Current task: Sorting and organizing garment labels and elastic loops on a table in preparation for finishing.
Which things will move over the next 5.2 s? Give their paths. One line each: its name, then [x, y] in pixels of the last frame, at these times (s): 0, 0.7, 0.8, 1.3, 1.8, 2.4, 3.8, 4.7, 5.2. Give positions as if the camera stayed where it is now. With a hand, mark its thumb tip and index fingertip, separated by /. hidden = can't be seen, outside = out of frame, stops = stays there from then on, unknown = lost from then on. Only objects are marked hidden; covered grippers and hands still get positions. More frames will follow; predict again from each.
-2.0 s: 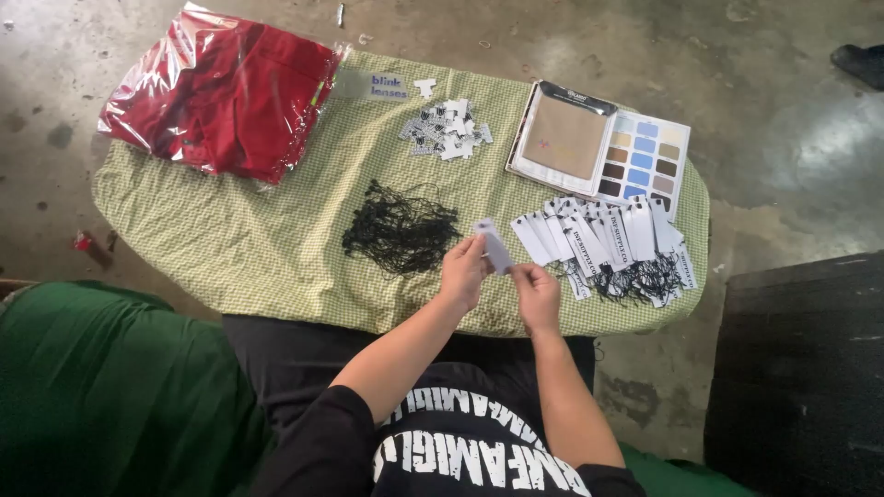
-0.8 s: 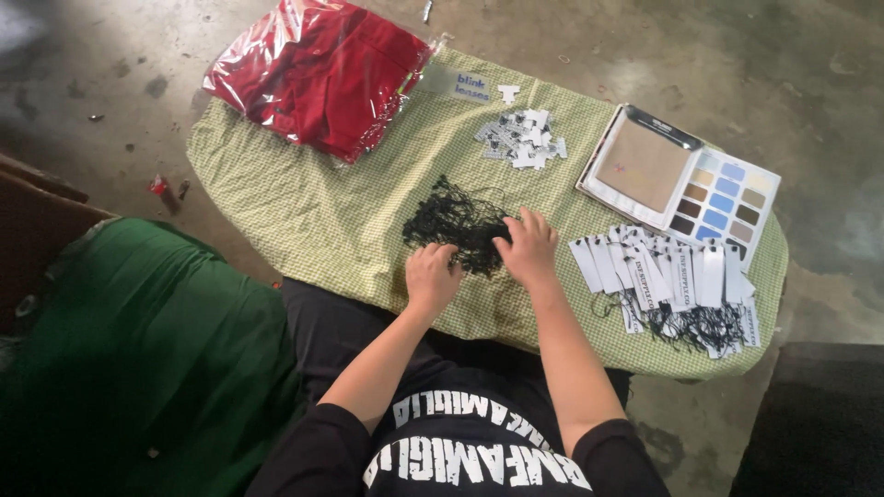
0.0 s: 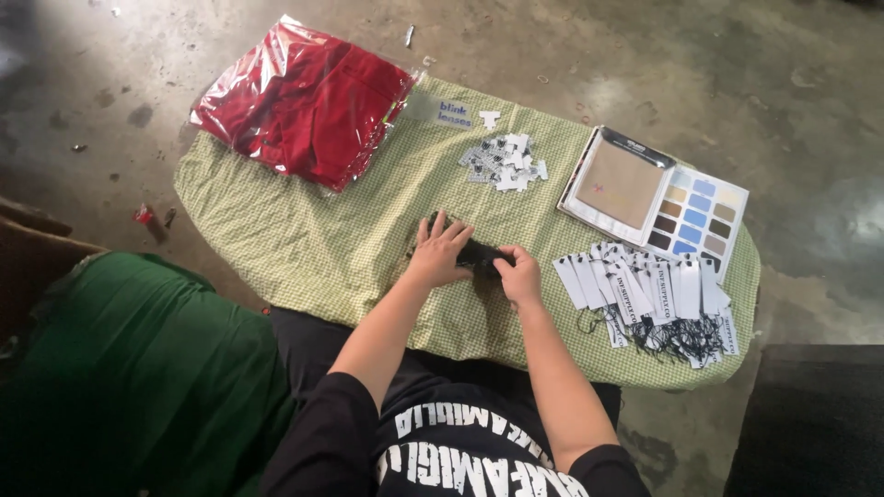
black elastic loop: hidden hidden hidden hidden hidden [487, 254] [531, 287] hidden hidden
left hand: [471, 277]/[472, 230] [449, 249]/[446, 230] [465, 262]/[458, 232] [485, 293]/[478, 251] [483, 295]/[476, 252] [485, 270]/[491, 245] [527, 241]/[527, 241] [496, 276]/[488, 240] [492, 276]/[485, 243]
right hand: [494, 261]/[496, 252] [485, 250]/[475, 244] [500, 230]/[502, 210] [477, 229]/[478, 222] [502, 223]/[500, 225] [489, 257]/[486, 258] [529, 337]/[532, 331] [490, 236]/[487, 230] [482, 226]/[485, 233]

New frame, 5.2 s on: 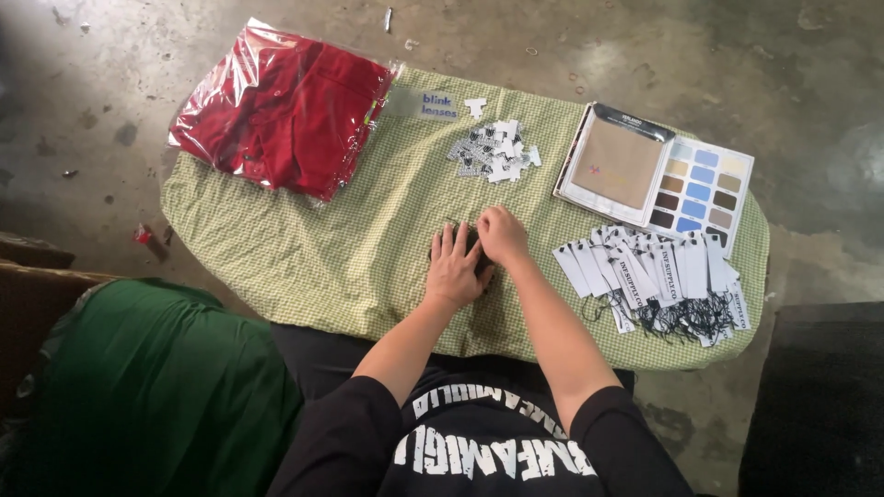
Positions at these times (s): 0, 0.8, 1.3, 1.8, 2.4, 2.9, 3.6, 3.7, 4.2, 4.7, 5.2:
black elastic loop: hidden [501, 212] [501, 220] [531, 272] [539, 283] [539, 279] stops
left hand: [493, 273]/[484, 239] [491, 271]/[485, 239] [485, 259]/[480, 245] [524, 248]/[526, 252] [534, 233]/[535, 229] [537, 231]/[535, 236] [546, 274]/[546, 237] [540, 276]/[540, 234] [540, 276]/[537, 234] [512, 245]/[532, 232] [536, 273]/[533, 233]
right hand: [479, 222]/[483, 228] [505, 182]/[500, 184] [514, 200]/[508, 196] [537, 300]/[536, 291] [552, 322]/[553, 320] [547, 320]/[545, 321] [538, 325]/[540, 321] [540, 331]/[542, 323] [539, 338]/[546, 325] [544, 324]/[553, 322] [558, 324]/[562, 328]

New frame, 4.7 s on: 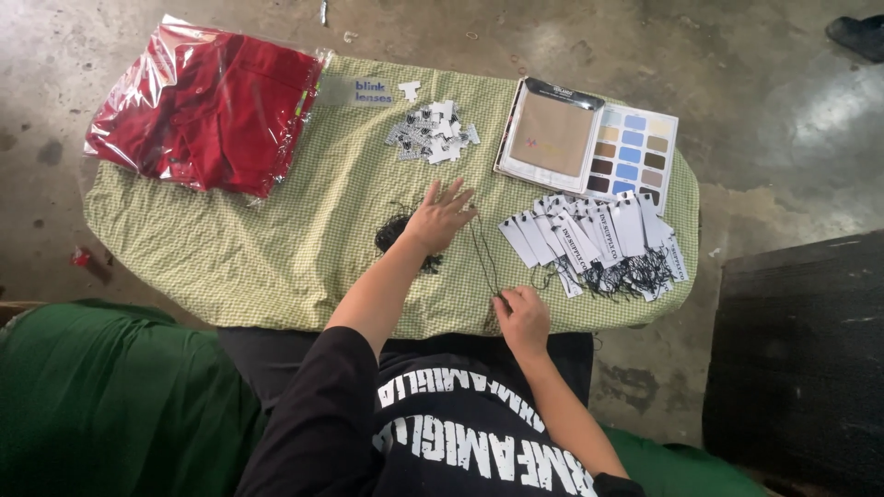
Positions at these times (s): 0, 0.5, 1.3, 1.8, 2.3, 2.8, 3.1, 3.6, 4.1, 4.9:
black elastic loop: [481, 258] [488, 256] [480, 250] [489, 248] [493, 251] [508, 252] [504, 250] [509, 257] stops
black elastic loop: [488, 253] [492, 251] [483, 247] [494, 245] [498, 247] [513, 247] [510, 246] [513, 253] stops
left hand: [455, 224]/[475, 210] [480, 249]/[475, 211] [480, 250]/[476, 209] [481, 248]/[476, 208] [481, 249]/[477, 208] [494, 252]/[489, 210] [488, 236]/[479, 195] [435, 254]/[422, 222] [434, 252]/[422, 225] [421, 247]/[421, 246]
right hand: [495, 299]/[504, 296] [509, 298]/[513, 301] [488, 272]/[496, 271] [509, 279]/[513, 286] [514, 286]/[518, 291] [534, 288]/[538, 296] [530, 288]/[538, 287] [439, 216]/[438, 209] [448, 186]/[446, 189] [426, 249]/[426, 252]

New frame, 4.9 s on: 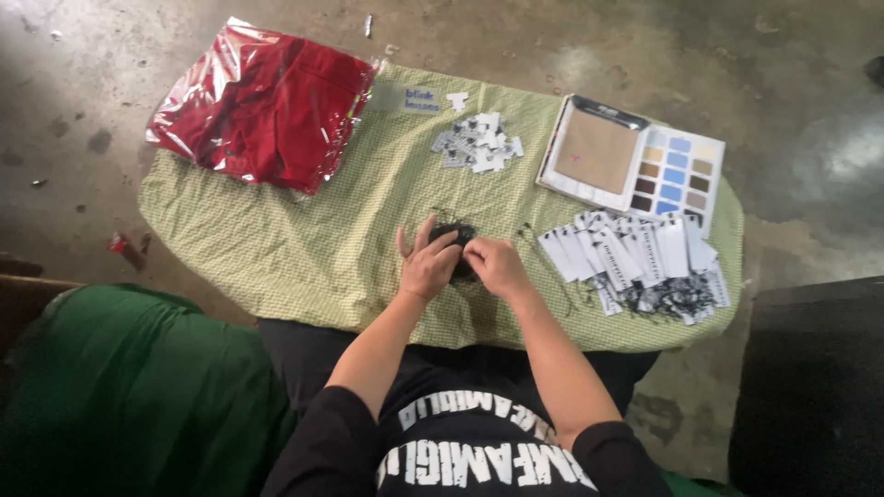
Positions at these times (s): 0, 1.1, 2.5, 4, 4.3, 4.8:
black elastic loop: [463, 253] [555, 298] [543, 299] [546, 261] [546, 262] [552, 268]
left hand: [458, 253]/[457, 252] [530, 312]/[518, 323] [541, 306]/[540, 301] [522, 224]/[520, 223] [523, 225]/[522, 226] [550, 270]/[539, 233]
right hand: [466, 254]/[465, 257] [619, 266]/[614, 269] [547, 306]/[547, 286] [575, 299]/[572, 297] [569, 300]/[570, 299] [568, 301]/[568, 299]

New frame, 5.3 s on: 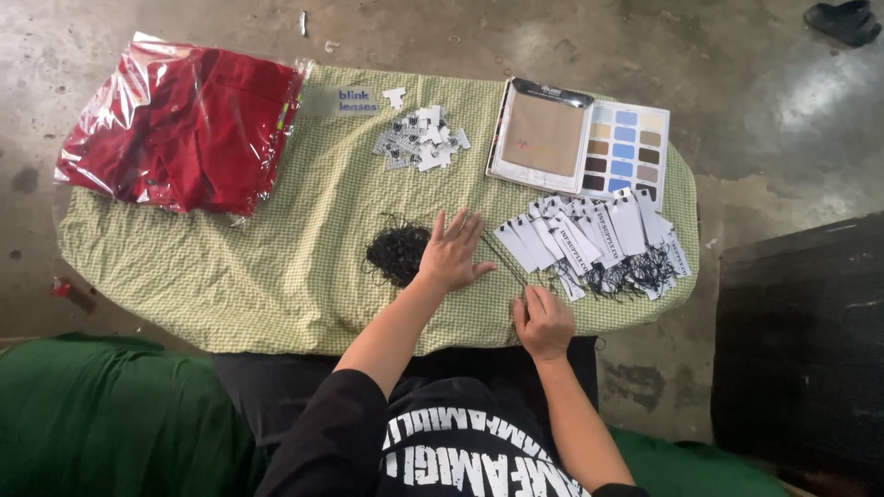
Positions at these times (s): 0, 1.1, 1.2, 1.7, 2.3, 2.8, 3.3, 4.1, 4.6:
black elastic loop: hidden hidden hidden [403, 250] [439, 234] [469, 243] [515, 264] [503, 255] [509, 259]
left hand: [500, 268]/[481, 224] [417, 265]/[397, 229] [418, 264]/[394, 226] [422, 261]/[408, 234] [431, 255]/[420, 213] [425, 236]/[428, 234] [477, 223]/[482, 219] [466, 216]/[467, 214] [501, 264]/[486, 231]
right hand: [514, 299]/[526, 288] [420, 224]/[423, 223] [419, 225]/[420, 225] [416, 244]/[415, 245] [466, 233]/[466, 238] [525, 243]/[524, 247] [551, 304]/[549, 305] [533, 295]/[533, 293] [516, 309]/[528, 293]

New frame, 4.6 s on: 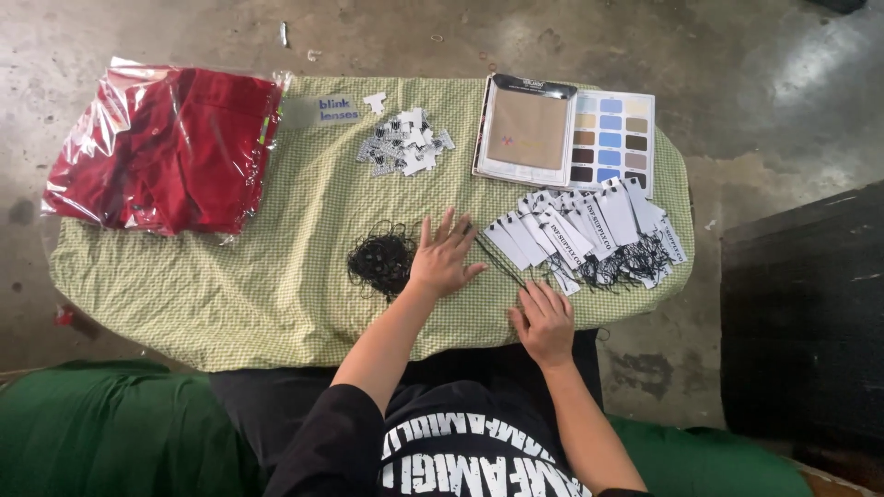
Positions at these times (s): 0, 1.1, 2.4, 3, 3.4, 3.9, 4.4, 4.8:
black elastic loop: hidden hidden hidden hidden [416, 270] [430, 264] stops
left hand: [490, 264]/[473, 231] [488, 261]/[469, 226] [480, 255]/[457, 219] [416, 267]/[395, 232] [416, 263]/[395, 231] [374, 250]/[369, 231] [423, 265]/[417, 267] [419, 261]/[418, 256]
right hand: [509, 308]/[520, 290] [515, 307]/[527, 292] [504, 302]/[516, 284] [420, 235]/[424, 234] [422, 278]/[427, 285] [456, 268]/[453, 272] [453, 273]/[449, 278] [456, 273]/[453, 271]

